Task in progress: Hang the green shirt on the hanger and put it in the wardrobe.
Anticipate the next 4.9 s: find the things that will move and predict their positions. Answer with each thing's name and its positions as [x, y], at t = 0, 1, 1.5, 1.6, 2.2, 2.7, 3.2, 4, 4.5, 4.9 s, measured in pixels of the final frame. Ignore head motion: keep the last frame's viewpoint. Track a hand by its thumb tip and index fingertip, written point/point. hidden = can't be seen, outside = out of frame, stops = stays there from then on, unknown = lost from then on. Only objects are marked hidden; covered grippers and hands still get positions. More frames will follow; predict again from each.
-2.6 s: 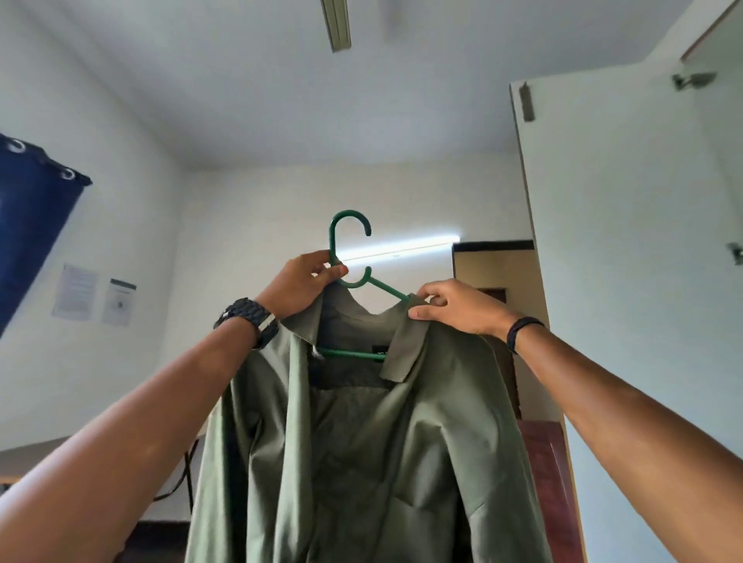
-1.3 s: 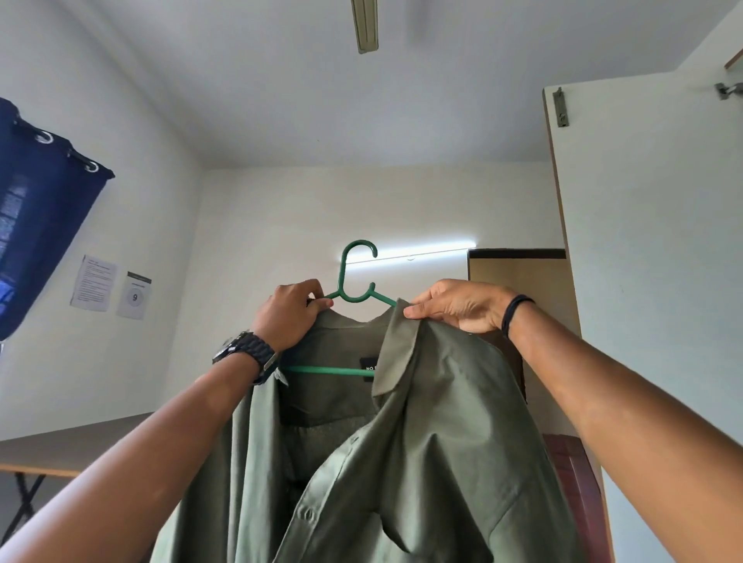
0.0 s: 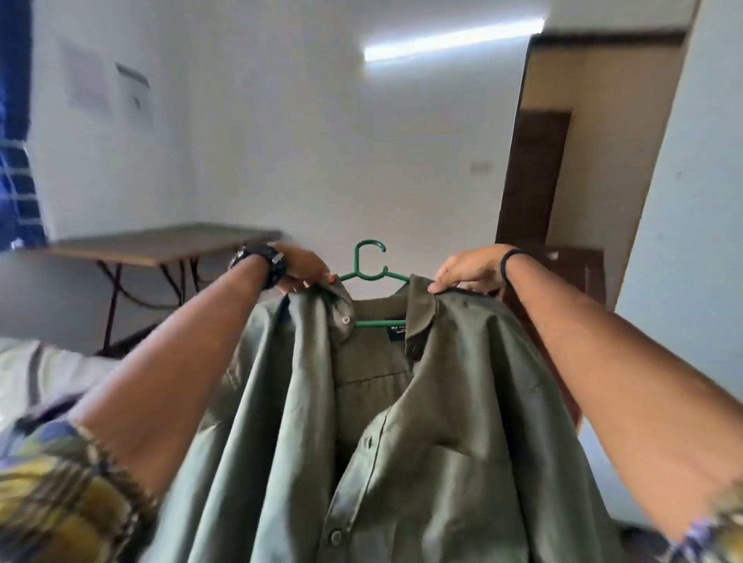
green button-up shirt: [377, 430] [355, 561] outside outside outside outside outside outside outside outside
green plastic hanger: [370, 274] [362, 424] stops
left hand: [330, 284]/[321, 290] [349, 438]/[350, 433] [340, 527]/[341, 526] [348, 516]/[344, 517] [350, 526]/[349, 531] [353, 517]/[358, 518] [350, 515]/[358, 518] [362, 510]/[362, 521] [352, 531]/[349, 528] [345, 485]/[346, 483]
right hand: [438, 293]/[445, 297] [384, 454]/[376, 449] [361, 526]/[375, 541] [356, 526]/[375, 541] [368, 529]/[371, 544] [362, 517]/[360, 514] [363, 519]/[358, 515] [363, 516]/[363, 518] [373, 535]/[370, 533] [368, 489]/[369, 496]

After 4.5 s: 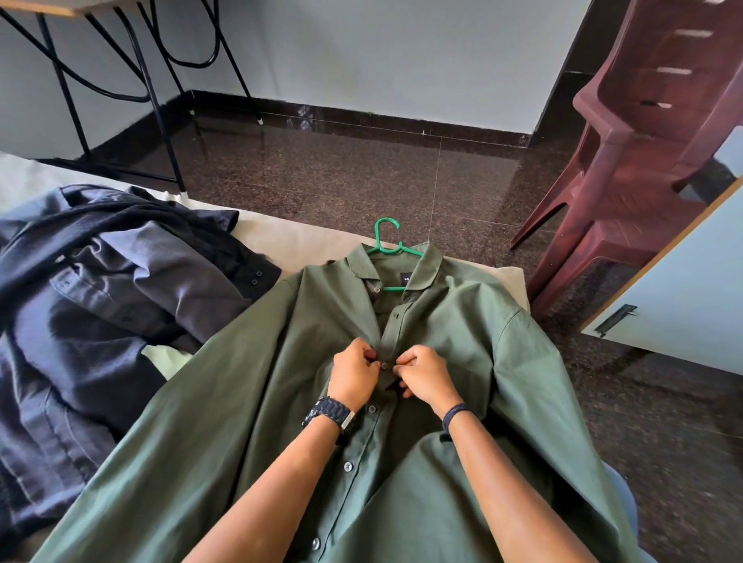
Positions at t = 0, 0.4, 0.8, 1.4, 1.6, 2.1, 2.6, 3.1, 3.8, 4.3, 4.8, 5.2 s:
green button-up shirt: [381, 432] [380, 401] [377, 400] [380, 388] [383, 389] [389, 391] [387, 391] [388, 392] [389, 389] [392, 386] [393, 362] [394, 355]
left hand: [375, 362]/[372, 358] [367, 315]/[368, 311] [361, 316]/[346, 311] [385, 264]/[385, 273] [384, 311]/[383, 308] [387, 317]/[380, 317] [386, 314]/[387, 316] [391, 308]/[393, 307] [395, 308]/[391, 305] [390, 319]/[386, 315] [387, 276]/[387, 279] [388, 279]/[385, 282]
right hand: [400, 367]/[396, 366] [394, 320]/[394, 326] [402, 328]/[406, 323] [410, 306]/[409, 300] [407, 311]/[403, 301] [400, 321]/[400, 309] [394, 310]/[398, 297] [397, 309]/[398, 297] [397, 306]/[404, 295] [400, 316]/[396, 309] [397, 269]/[401, 285] [394, 273]/[405, 277]

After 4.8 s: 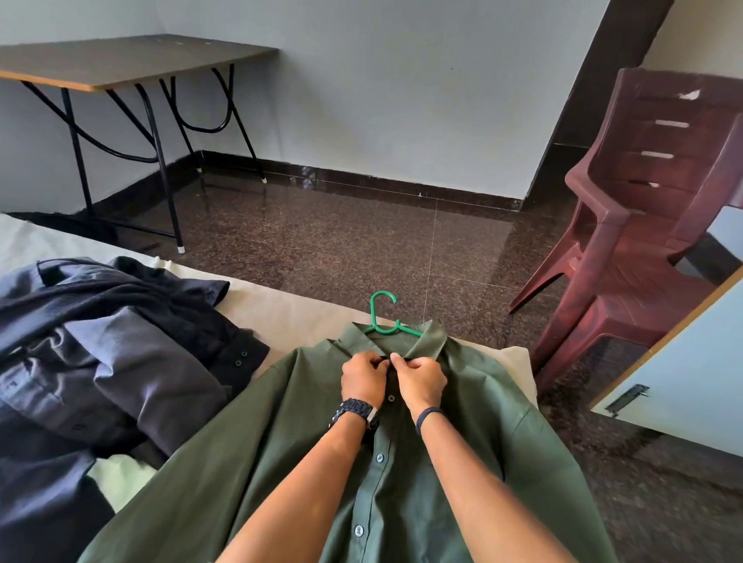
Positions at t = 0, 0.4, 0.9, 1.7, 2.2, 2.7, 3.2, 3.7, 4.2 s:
left hand: [384, 360]/[383, 362] [384, 361]/[381, 363] [382, 360]/[386, 362] [386, 355]/[391, 357] [387, 360]/[395, 356] [392, 357]/[397, 361] [388, 364]/[395, 374] [400, 370]/[395, 361] [387, 370]/[391, 369]
right hand: [394, 353]/[399, 370] [391, 355]/[403, 359] [396, 366]/[400, 359] [401, 364]/[408, 348] [403, 364]/[410, 351] [400, 362]/[410, 351] [398, 366]/[412, 357] [403, 363]/[415, 357] [397, 367]/[411, 358]

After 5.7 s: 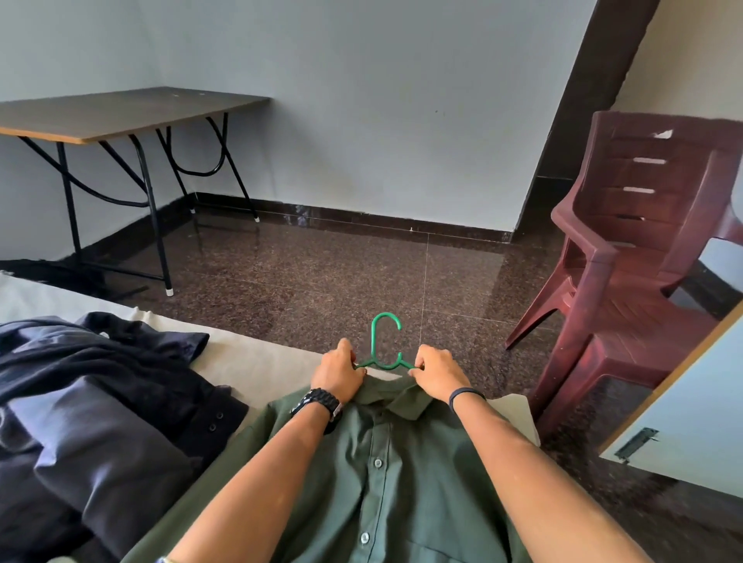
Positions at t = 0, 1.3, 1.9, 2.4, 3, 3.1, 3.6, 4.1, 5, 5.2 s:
green button-up shirt: [377, 476] [571, 231] outside outside outside outside outside outside hidden hidden
green plastic hanger: [385, 362] outside hidden hidden hidden hidden hidden outside hidden hidden
left hand: [361, 369]/[351, 359] outside unknown

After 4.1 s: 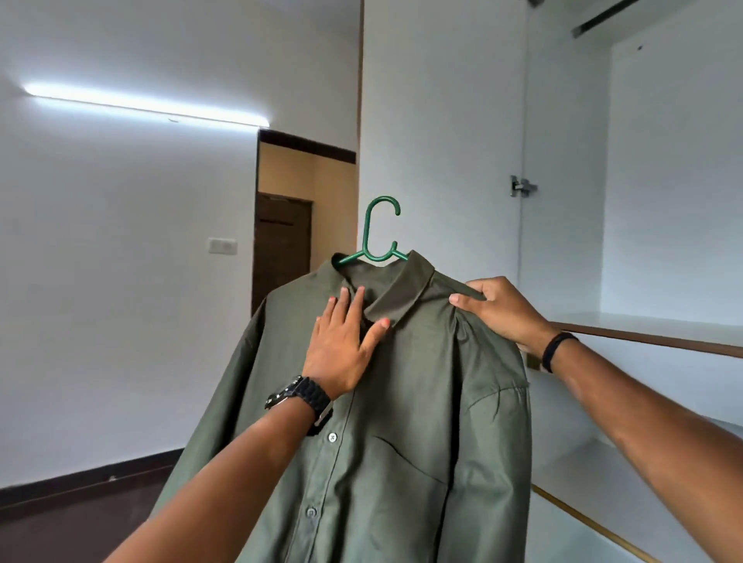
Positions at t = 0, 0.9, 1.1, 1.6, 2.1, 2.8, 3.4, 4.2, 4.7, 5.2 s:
green button-up shirt: [389, 418] [691, 164] outside outside outside outside outside outside outside outside
green plastic hanger: [378, 254] outside outside outside outside outside outside outside outside hidden
left hand: [381, 317]/[363, 288] [679, 48]/[672, 61] outside outside outside outside outside outside outside outside
right hand: [449, 297]/[451, 311] outside outside outside outside outside outside outside outside outside

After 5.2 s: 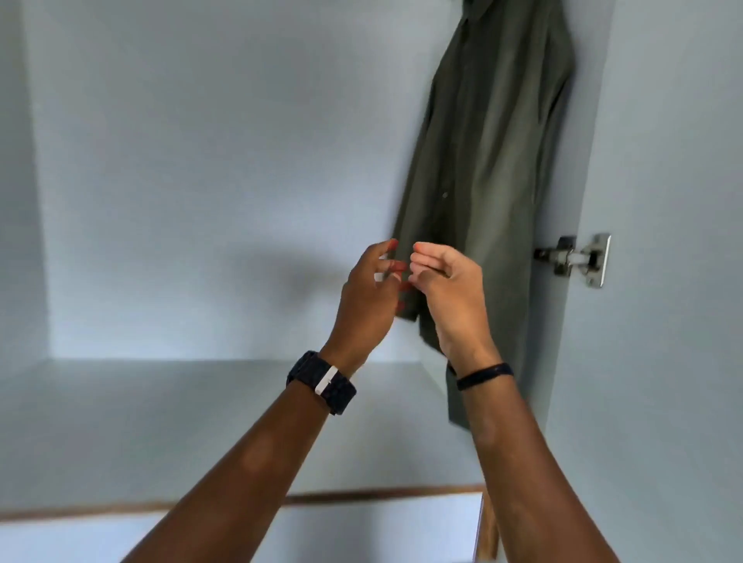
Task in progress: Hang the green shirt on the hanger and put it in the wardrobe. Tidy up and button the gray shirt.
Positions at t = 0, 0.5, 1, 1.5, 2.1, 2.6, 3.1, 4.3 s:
left hand: [398, 267]/[399, 238] outside unknown
right hand: [421, 275]/[412, 245] outside unknown

